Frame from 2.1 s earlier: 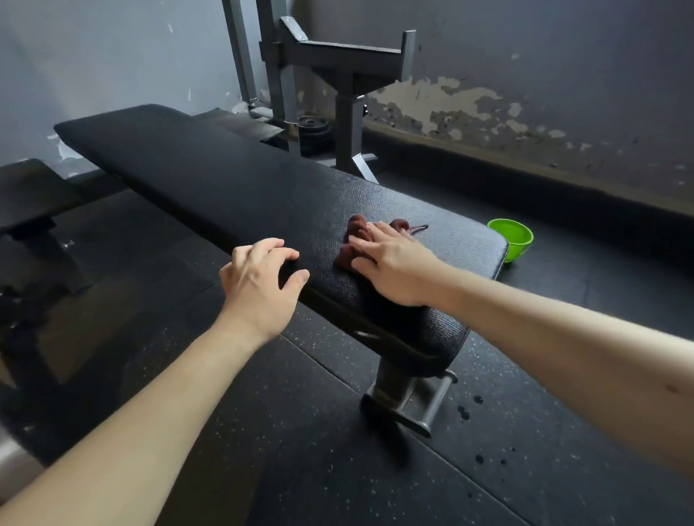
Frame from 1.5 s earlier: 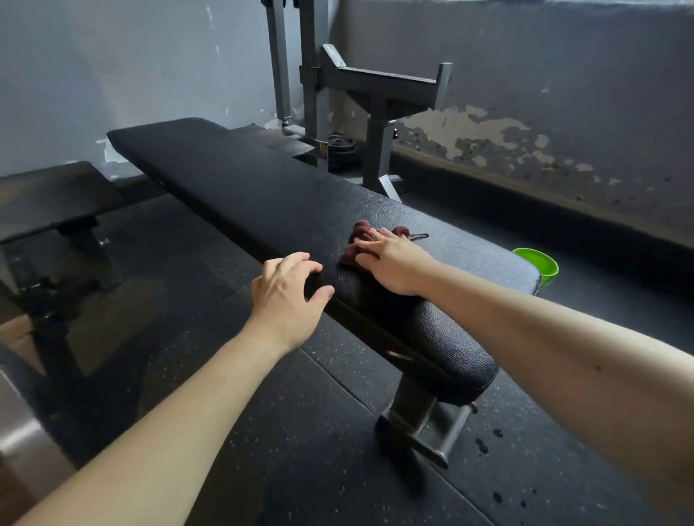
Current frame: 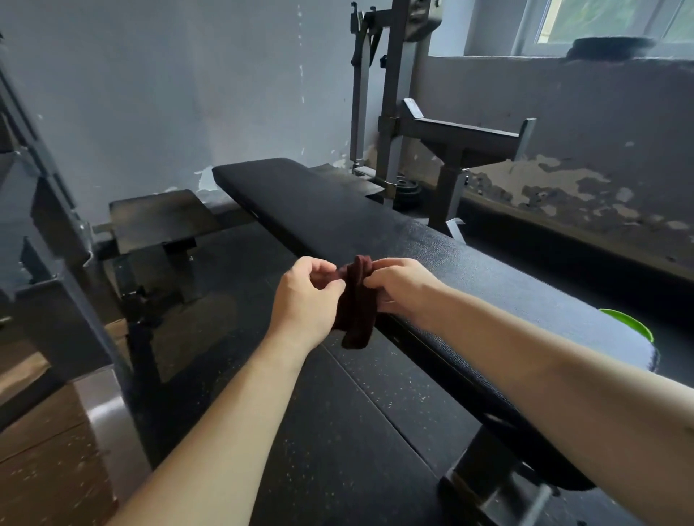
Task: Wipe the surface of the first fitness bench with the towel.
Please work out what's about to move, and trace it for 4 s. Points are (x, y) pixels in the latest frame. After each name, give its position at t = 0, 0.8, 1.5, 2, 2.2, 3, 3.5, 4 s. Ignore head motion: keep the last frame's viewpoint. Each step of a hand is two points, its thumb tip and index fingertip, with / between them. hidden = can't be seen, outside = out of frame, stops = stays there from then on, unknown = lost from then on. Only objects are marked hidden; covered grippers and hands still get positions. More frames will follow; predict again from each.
dark red-brown towel: (356, 300) (273, 240) (265, 215) (236, 187) (244, 198) (206, 176) (206, 168) (221, 188)
left hand: (338, 279)/(335, 271) (248, 210)/(265, 232) (248, 194)/(255, 198) (230, 161)/(221, 168) (234, 179)/(228, 181) (198, 173)/(193, 179) (204, 164)/(207, 170) (218, 183)/(221, 184)
right hand: (365, 284)/(354, 277) (288, 221)/(260, 209) (268, 198)/(252, 191) (240, 174)/(232, 160) (245, 180)/(240, 169) (240, 170)/(228, 169) (236, 174)/(226, 174) (232, 175)/(223, 176)

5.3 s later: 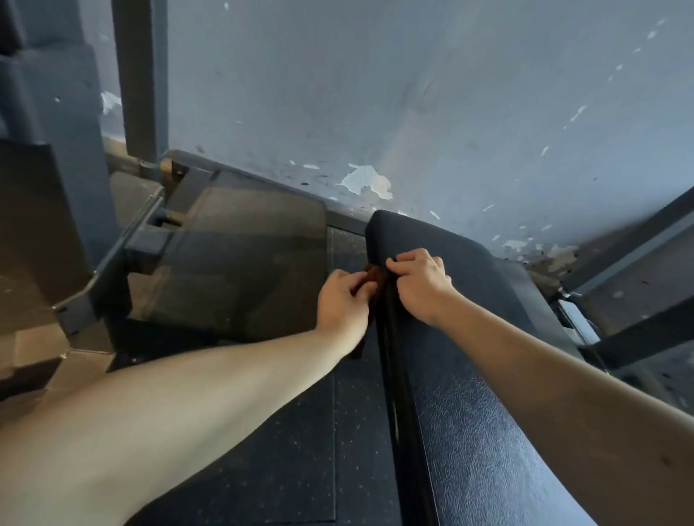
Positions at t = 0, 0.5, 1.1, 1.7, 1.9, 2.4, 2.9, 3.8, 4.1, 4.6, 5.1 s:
dark red-brown towel: (372, 282) (374, 284) (375, 277) (374, 284) (380, 330) (377, 309) (379, 320) (383, 337) (383, 356) (383, 404) (385, 469)
left hand: (369, 284)/(376, 282) (371, 290)/(375, 285) (377, 279)/(379, 279) (373, 288)/(376, 290) (377, 336)/(381, 333) (377, 310)/(380, 312) (378, 319)/(380, 316) (383, 344)/(389, 345) (387, 355)/(394, 362) (382, 393)/(390, 385) (391, 432)/(398, 428)
right hand: (413, 279)/(385, 258) (417, 286)/(387, 271) (432, 321)/(397, 295) (431, 322)/(397, 296) (423, 328)/(397, 299) (412, 345)/(401, 332) (414, 348)/(399, 333) (434, 369)/(405, 342) (429, 395)/(410, 376) (435, 392)/(412, 376) (432, 396)/(413, 383)

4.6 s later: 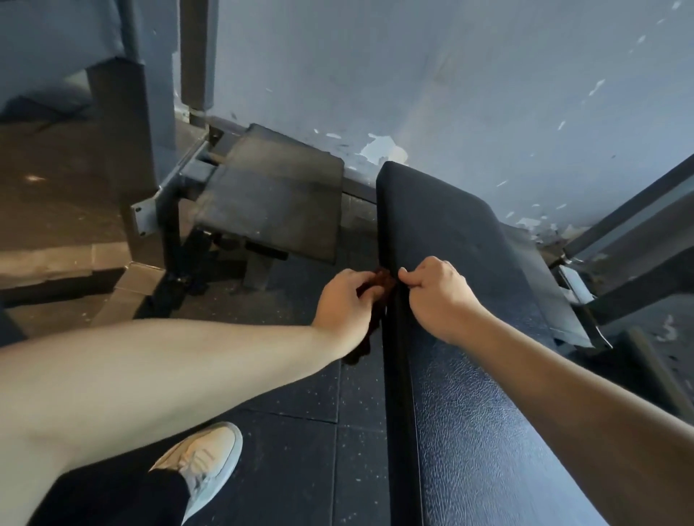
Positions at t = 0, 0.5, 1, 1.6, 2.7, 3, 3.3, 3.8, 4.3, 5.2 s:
dark red-brown towel: (377, 295) (374, 334) (381, 327) (376, 360) (382, 258) (363, 317) (364, 299) (371, 303) (365, 309) (394, 373)
left hand: (377, 285)/(384, 283) (380, 306)/(387, 307) (386, 308)/(390, 327) (378, 317)/(377, 324) (384, 258)/(387, 263) (376, 280)/(382, 289) (376, 269)/(387, 279) (366, 271)/(369, 278) (380, 309)/(370, 289) (391, 375)/(403, 380)
right hand: (418, 283)/(403, 277) (416, 287)/(403, 283) (417, 288)/(402, 297) (415, 284)/(400, 292) (413, 281)/(399, 274) (417, 283)/(393, 275) (396, 289)/(378, 248) (394, 282)/(391, 286) (378, 286)/(371, 290) (431, 317)/(407, 290)

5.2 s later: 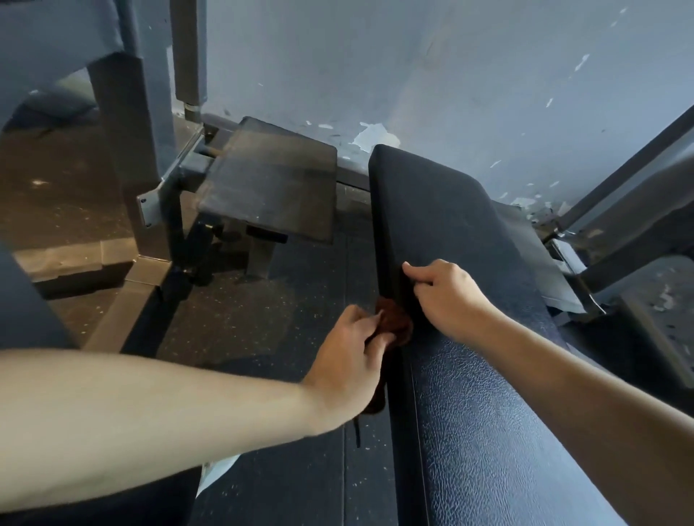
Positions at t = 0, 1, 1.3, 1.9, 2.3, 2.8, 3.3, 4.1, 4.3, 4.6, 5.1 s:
dark red-brown towel: (390, 331) (379, 363) (375, 366) (376, 361) (377, 358) (386, 372) (381, 348) (395, 442) (396, 468) (387, 403) (396, 471)
left hand: (387, 333)/(399, 337) (383, 323)/(393, 326) (385, 325)/(387, 331) (386, 329)/(388, 338) (387, 328)/(389, 334) (383, 374)/(393, 388) (374, 350)/(382, 359) (394, 452)/(397, 464) (393, 466)/(389, 490) (386, 393)/(380, 397) (399, 460)/(397, 476)
right hand: (424, 281)/(401, 260) (432, 313)/(412, 296) (436, 327)/(426, 308) (429, 378)/(419, 355) (425, 373)/(417, 352) (424, 370)/(411, 355) (423, 373)/(410, 357) (457, 444)/(431, 408) (468, 463)/(444, 425) (479, 509)/(449, 458) (474, 525)/(448, 470)

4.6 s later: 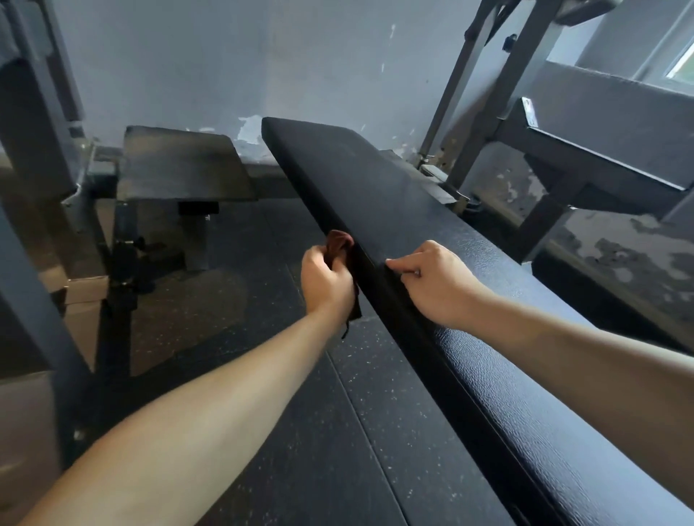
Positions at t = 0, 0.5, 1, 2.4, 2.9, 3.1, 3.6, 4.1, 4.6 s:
dark red-brown towel: (342, 255) (360, 273) (394, 310) (375, 277) (394, 309) (453, 448) (393, 322) (430, 372) (458, 402)
left hand: (338, 247)/(336, 256) (359, 268)/(361, 272) (396, 314)/(400, 313) (377, 287)/(372, 280) (392, 314)/(397, 308) (452, 413)/(463, 420) (384, 321)/(393, 320) (415, 373)/(440, 369) (447, 394)/(466, 392)
right hand: (410, 268)/(388, 258) (410, 274)/(388, 262) (434, 290)/(404, 281) (481, 357)/(463, 334) (498, 384)/(482, 375) (494, 382)/(473, 370) (492, 390)/(469, 375) (555, 453)/(512, 418) outside/(550, 467)

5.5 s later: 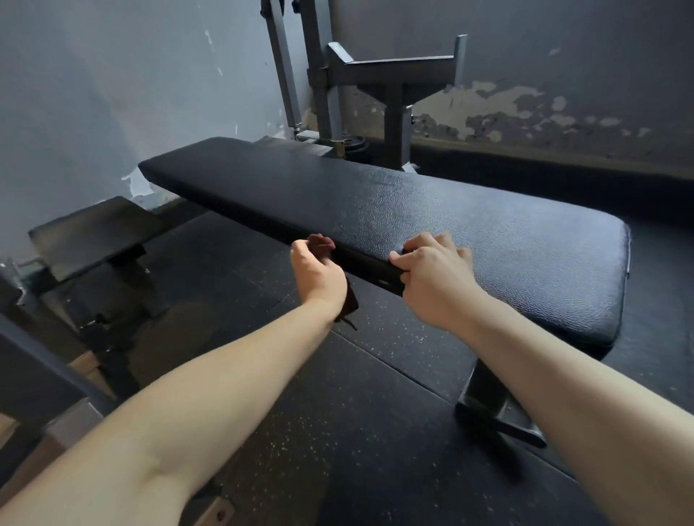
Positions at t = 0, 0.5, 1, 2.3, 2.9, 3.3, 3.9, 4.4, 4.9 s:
dark red-brown towel: (324, 253) (372, 321) (385, 347) (381, 263) (446, 267) (494, 281) (475, 273) (484, 277) (484, 281)
left hand: (318, 261)/(322, 246) (370, 293)/(374, 289) (381, 310)/(384, 304) (355, 254)/(348, 237) (342, 257)/(347, 236) stops
right hand: (408, 274)/(390, 260) (416, 274)/(396, 246) (394, 330)/(403, 322) (396, 303)/(381, 283) (386, 279)/(369, 262) (429, 306)/(414, 283) (410, 301)/(400, 284) (412, 299)/(408, 284) (413, 299)/(405, 283)

